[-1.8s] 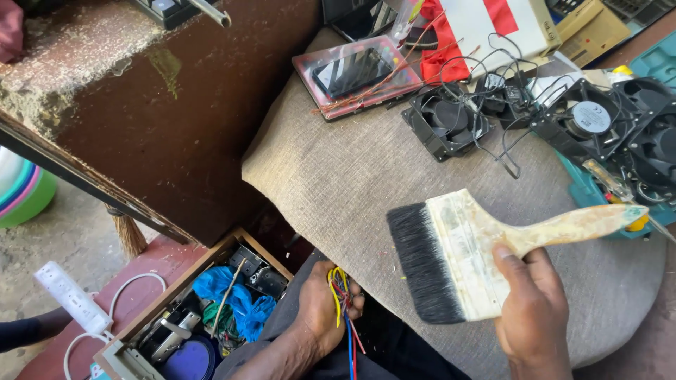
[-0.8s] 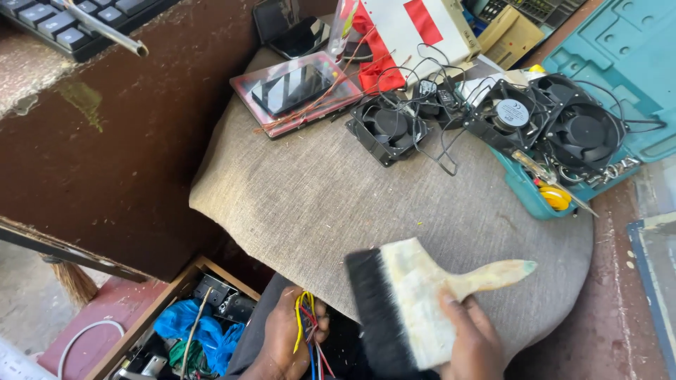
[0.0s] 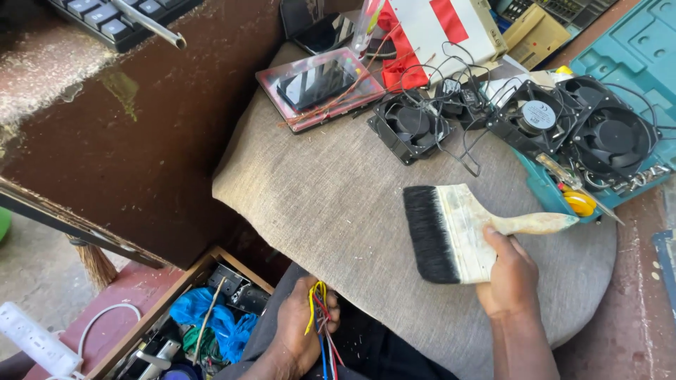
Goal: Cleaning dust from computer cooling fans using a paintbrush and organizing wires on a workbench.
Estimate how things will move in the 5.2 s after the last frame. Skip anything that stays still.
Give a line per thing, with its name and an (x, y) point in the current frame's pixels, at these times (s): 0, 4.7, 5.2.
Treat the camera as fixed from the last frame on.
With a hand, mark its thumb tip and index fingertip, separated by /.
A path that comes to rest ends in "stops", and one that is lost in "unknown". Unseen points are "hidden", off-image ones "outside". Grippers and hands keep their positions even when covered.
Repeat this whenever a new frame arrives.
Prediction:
bundle of coloured wires: (321, 317) (127, 299) (124, 265)
left hand: (313, 275)/(329, 287) (129, 266)/(120, 282) (118, 256)/(123, 268)

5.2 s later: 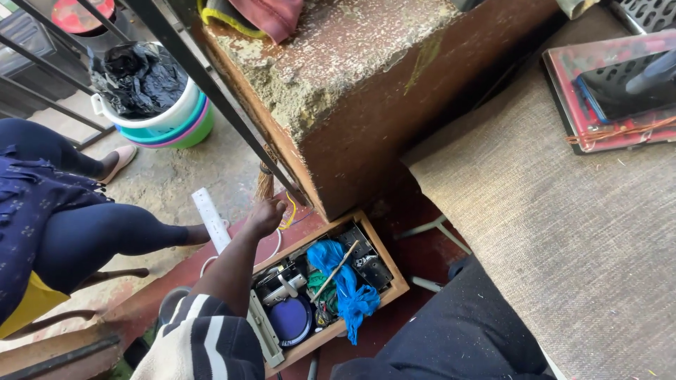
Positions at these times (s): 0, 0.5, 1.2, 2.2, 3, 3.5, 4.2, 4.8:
bundle of coloured wires: (287, 212) (301, 231) stops
left hand: (285, 203)/(284, 212) (292, 223)/(274, 195) (426, 288)/(427, 278) (451, 264)/(464, 284) (457, 321)/(469, 306) (402, 267)/(408, 228) (444, 355)/(445, 327) (434, 364)/(430, 335)

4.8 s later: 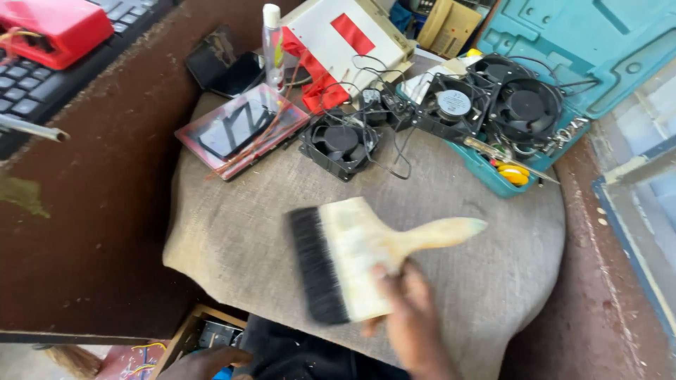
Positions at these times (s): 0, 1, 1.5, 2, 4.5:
wide paintbrush with black bristles: (361, 255) (295, 242) (416, 257) (469, 267) (464, 253)
left hand: (253, 374)/(252, 354) (213, 346)/(207, 348) (235, 342)/(241, 344) (294, 301)/(297, 281) unknown
right hand: (378, 269)/(373, 262) (313, 251)/(312, 251) (424, 273)/(415, 269) (473, 279)/(463, 272) (485, 250)/(479, 242)

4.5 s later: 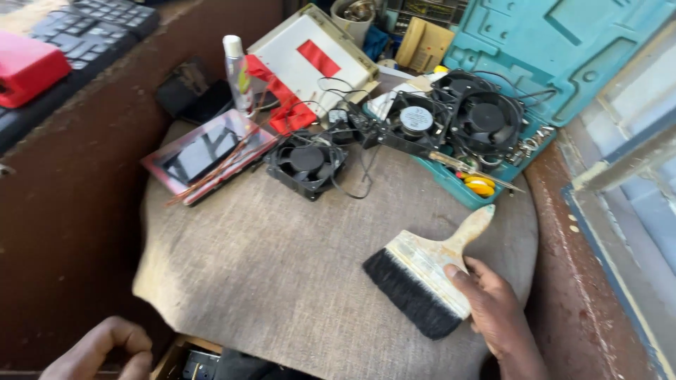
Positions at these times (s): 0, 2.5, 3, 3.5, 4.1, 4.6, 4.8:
wide paintbrush with black bristles: (428, 272) (435, 248) stops
black square cooling fan: (306, 165) (306, 165) (300, 185) (302, 254) (305, 264) (311, 315) (313, 315)

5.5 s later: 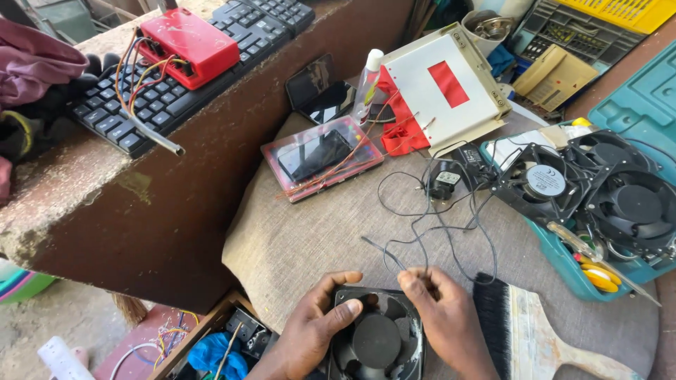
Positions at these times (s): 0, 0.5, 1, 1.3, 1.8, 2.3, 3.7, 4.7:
wide paintbrush with black bristles: (533, 338) (533, 338) (532, 336) (531, 339) (492, 295) (493, 301) (501, 325) (494, 337)
black square cooling fan: (376, 338) (385, 340) (394, 309) (395, 317) (397, 321) (391, 318) stops
left hand: (359, 305)/(362, 280) (349, 307)/(353, 273) (364, 278)/(367, 258) (368, 284)/(367, 260) (367, 284)/(366, 263) (366, 283)/(367, 263) (357, 275)/(362, 262) (351, 273)/(358, 259)
right hand: (411, 276)/(399, 280) (499, 310)/(503, 310) (551, 352)/(599, 358) (562, 351)/(573, 371) (512, 313)/(519, 313) (558, 367)/(559, 339) (486, 318)/(510, 298) (480, 328)/(500, 305)

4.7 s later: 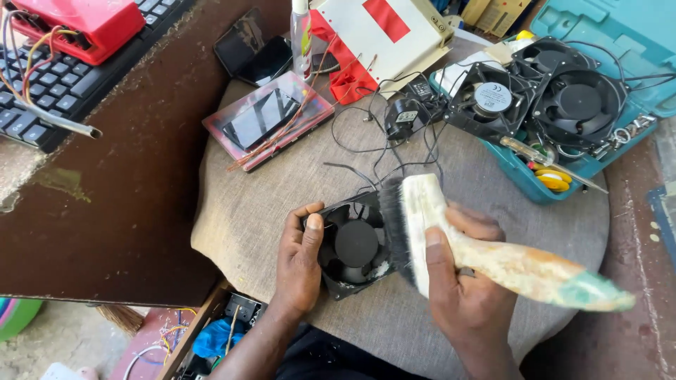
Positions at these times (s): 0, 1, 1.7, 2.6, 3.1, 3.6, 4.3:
wide paintbrush with black bristles: (449, 241) (428, 272) (508, 250) (508, 252) (509, 247) (510, 243) (519, 249)
black square cooling fan: (354, 244) (348, 227) (323, 241) (328, 211) stops
black power adapter with white label and cord: (404, 118) (404, 118) (404, 118) (410, 113) (407, 69) (366, 204) (381, 220)
left hand: (315, 220)/(323, 207) (316, 218)/(324, 207) (289, 201)/(302, 198) (405, 123)/(390, 90) (390, 70)/(375, 55) (348, 198)/(355, 191) (361, 202)/(386, 205)
right hand: (435, 235)/(451, 211) (452, 253)/(442, 234) (534, 237)/(522, 250) (538, 243)/(529, 249) unknown

